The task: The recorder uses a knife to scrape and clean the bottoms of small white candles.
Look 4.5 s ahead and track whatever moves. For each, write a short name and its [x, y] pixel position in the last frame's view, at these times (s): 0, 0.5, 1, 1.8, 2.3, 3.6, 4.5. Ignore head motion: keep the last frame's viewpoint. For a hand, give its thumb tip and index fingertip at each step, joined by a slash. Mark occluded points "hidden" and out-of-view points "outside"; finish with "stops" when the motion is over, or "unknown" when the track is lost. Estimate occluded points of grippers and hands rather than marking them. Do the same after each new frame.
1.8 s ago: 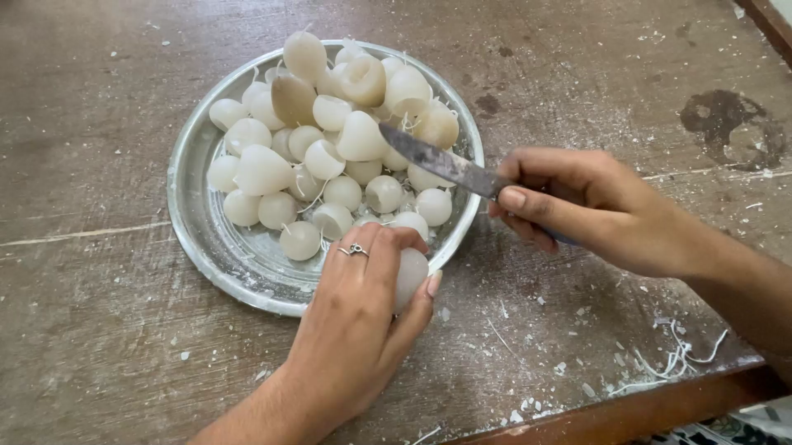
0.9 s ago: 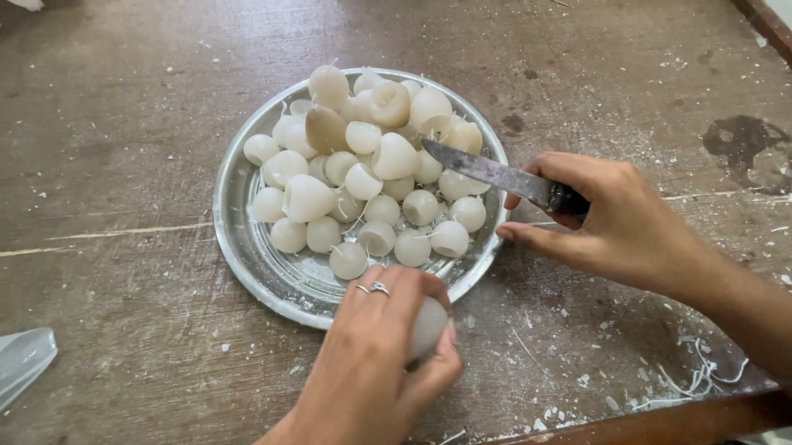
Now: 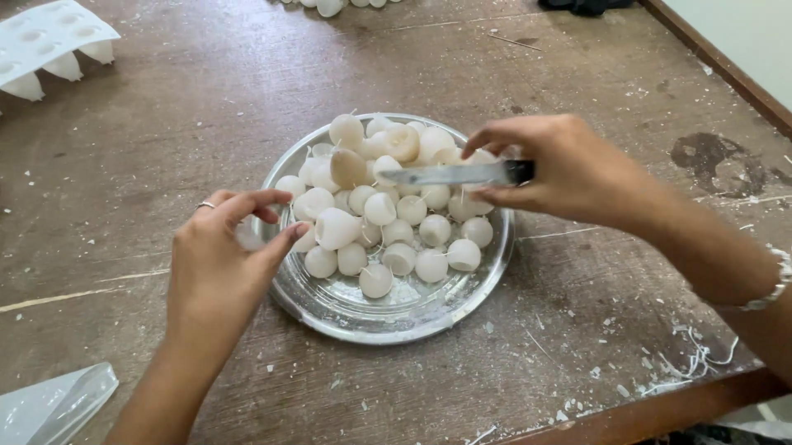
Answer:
knife with blue handle: [489, 173] [435, 163] [521, 143] [482, 128] [545, 103] [407, 150] [504, 102]
large translucent white candle: [247, 235] [264, 261] [283, 268] [303, 279] [273, 257] [175, 236] [263, 248]
large cream candle: [483, 171] [614, 236] stops
beige cone candle: [400, 142] [398, 144] [521, 165] [624, 205] stops
yellowish cone candle: [461, 168] [461, 168] [461, 168] [506, 187] [558, 200] stops
large white cone candle: hidden hidden hidden [472, 151] [513, 155] hidden [582, 207]
tan cone candle: [348, 168] [348, 168] [348, 168] [348, 168] [348, 168] [348, 168] [491, 126]
large white cone candle: [346, 131] [346, 131] [346, 131] [346, 131] [346, 131] [346, 131] [488, 115]
left hand: [304, 234]/[286, 204] [307, 264]/[282, 244] [329, 267]/[317, 222] [358, 266]/[323, 214] [323, 247]/[293, 210] [183, 191]/[188, 182] [320, 241]/[299, 208]
right hand: [474, 199]/[463, 161] [429, 187]/[411, 125] [513, 186]/[514, 147] [474, 181]/[466, 132] [519, 158]/[533, 124] [389, 192]/[376, 136] [471, 133]/[484, 118]

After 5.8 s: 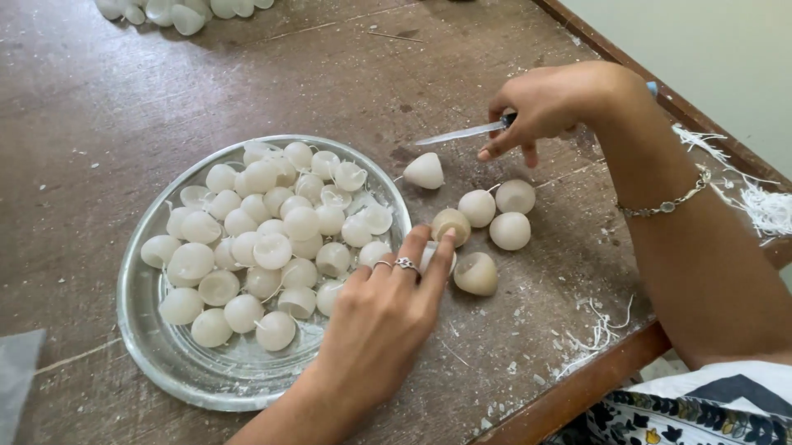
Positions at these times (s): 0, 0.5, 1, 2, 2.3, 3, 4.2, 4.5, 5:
knife with blue handle: [505, 124] [207, 317] outside outside outside outside [31, 321] [39, 318] [44, 318]
large translucent white candle: [436, 260] [308, 431] outside [76, 422] [76, 419] [96, 413] [106, 423] [110, 418] [119, 415]
handful of small white candles: hidden hidden [180, 302] [210, 315] [245, 316] [458, 179] [447, 191] stops
handful of small white candles: hidden hidden hidden hidden hidden [234, 242] [222, 248] [244, 281] [394, 131]
left hand: [419, 286]/[443, 232] [340, 356]/[334, 309] [81, 356]/[122, 331] [86, 334]/[123, 317] [89, 334]/[116, 320] [102, 340]/[125, 324] [128, 334]/[160, 331] [130, 331]/[164, 329] [132, 327]/[164, 328]
right hand: [490, 161]/[510, 131] [278, 277]/[221, 240] [199, 370]/[135, 287] [221, 367]/[211, 305] [237, 348]/[261, 303] [442, 206]/[458, 186] [229, 310]/[186, 241] [242, 316]/[196, 273] [381, 159]/[377, 118]

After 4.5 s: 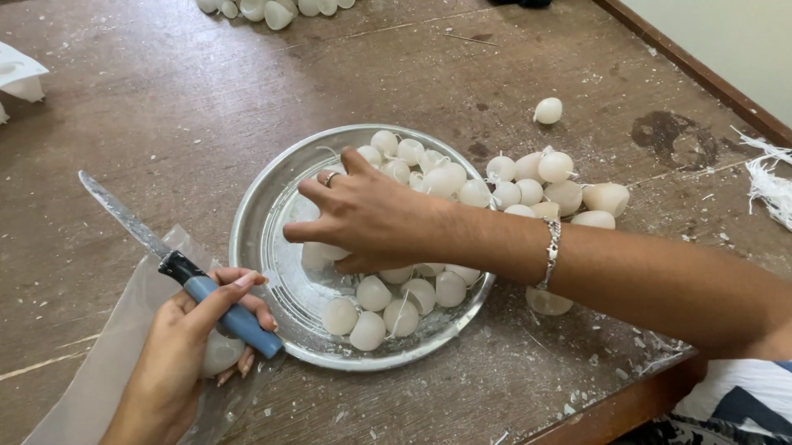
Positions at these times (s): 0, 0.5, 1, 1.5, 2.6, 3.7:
knife with blue handle: [171, 258] [166, 262] [164, 259] [178, 253] [157, 268] [166, 275]
handful of small white candles: [322, 251] [467, 126] [478, 134] [493, 145] [493, 145] hidden
handful of small white candles: hidden hidden [349, 193] [344, 209] [542, 188] [542, 134]
left hand: [240, 279]/[260, 283] [233, 279]/[253, 285] [236, 279]/[251, 285] [247, 277]/[267, 283] [225, 292]/[237, 295] [241, 300]/[241, 300]
right hand: [327, 279]/[291, 236] [457, 149]/[452, 114] [440, 181]/[423, 132] [349, 246]/[323, 196] [560, 209]/[515, 184] [509, 145]/[512, 132]

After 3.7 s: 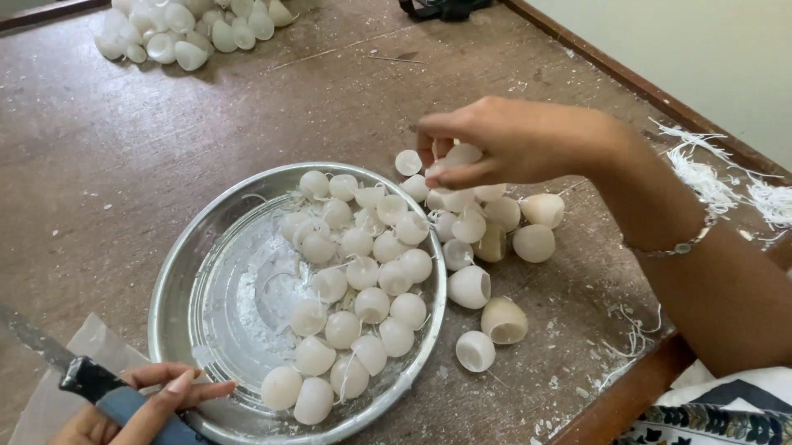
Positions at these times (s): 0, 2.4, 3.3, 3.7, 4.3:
knife with blue handle: [72, 367] hidden hidden outside [79, 336]
handful of small white candles: hidden [364, 274] [369, 268] [372, 267] [381, 201]
right hand: [424, 180]/[429, 164] [418, 239]/[400, 224] [399, 308]/[337, 252] [385, 302]/[339, 266] [362, 225]/[361, 198]

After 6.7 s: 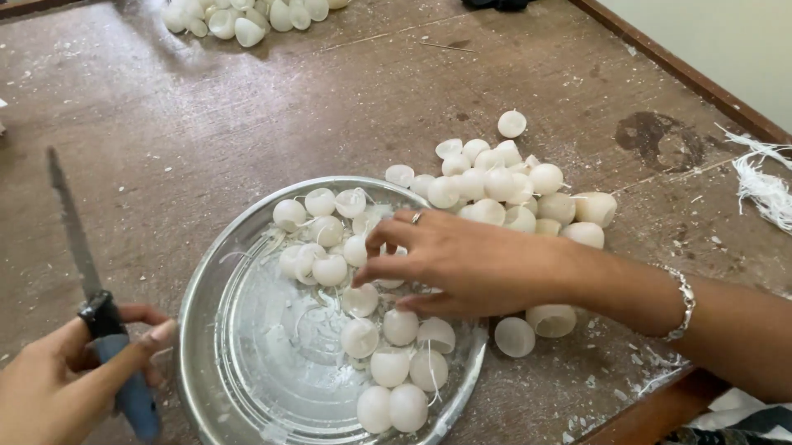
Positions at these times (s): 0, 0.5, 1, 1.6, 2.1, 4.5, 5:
knife with blue handle: [95, 298] [164, 337] [137, 322] [157, 314] [165, 310] hidden hidden
round steel plate: [333, 321] [338, 331] [344, 330] [342, 332] [334, 342] [342, 345] [342, 345]
handful of small white candles: [377, 266] [368, 278] [509, 176] [491, 182] [475, 188] hidden hidden
handful of small white candles: hidden hidden [419, 343] [419, 343] [418, 369] hidden [520, 228]
handful of small white candles: hidden hidden hidden [429, 399] hidden [445, 366] [428, 378]
left hand: [163, 341]/[150, 338] [193, 387]/[150, 400] [174, 370]/[153, 369] [198, 367]/[162, 377] [205, 367]/[154, 395] unknown
right hand: [396, 300]/[354, 271] [389, 304]/[349, 301] [510, 209]/[478, 174] [427, 265]/[400, 225] [447, 443]/[394, 388] [456, 405]/[428, 352] [435, 436]/[421, 382]

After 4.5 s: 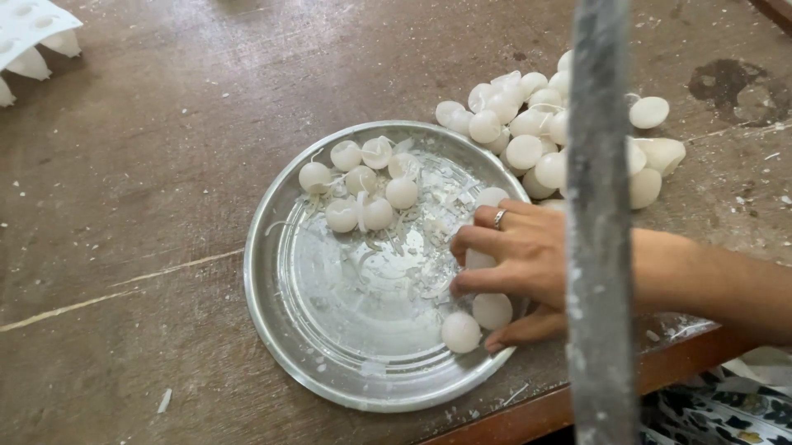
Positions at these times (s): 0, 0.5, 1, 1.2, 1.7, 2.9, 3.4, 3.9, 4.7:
knife with blue handle: hidden hidden [252, 368] [259, 239] [203, 196] [237, 211] [249, 209] [285, 214] [318, 229]
round steel plate: [389, 266] [389, 266] [389, 266] [389, 266] [375, 285] [394, 307] stops
handful of small white candles: [480, 307] [464, 313] [593, 207] [600, 211] [571, 212] [571, 212] hidden hidden hidden
handful of small white candles: [368, 210] [368, 210] [368, 210] [368, 210] [368, 210] [372, 269] [435, 214] [416, 186] [403, 194]
right hand: [489, 343]/[464, 293] [468, 365]/[457, 317] [584, 250]/[555, 223] [593, 237]/[555, 181] [600, 238]/[553, 156] [374, 296]/[347, 292] [382, 197]/[383, 212] [391, 166]/[375, 171] [389, 198]/[383, 194]

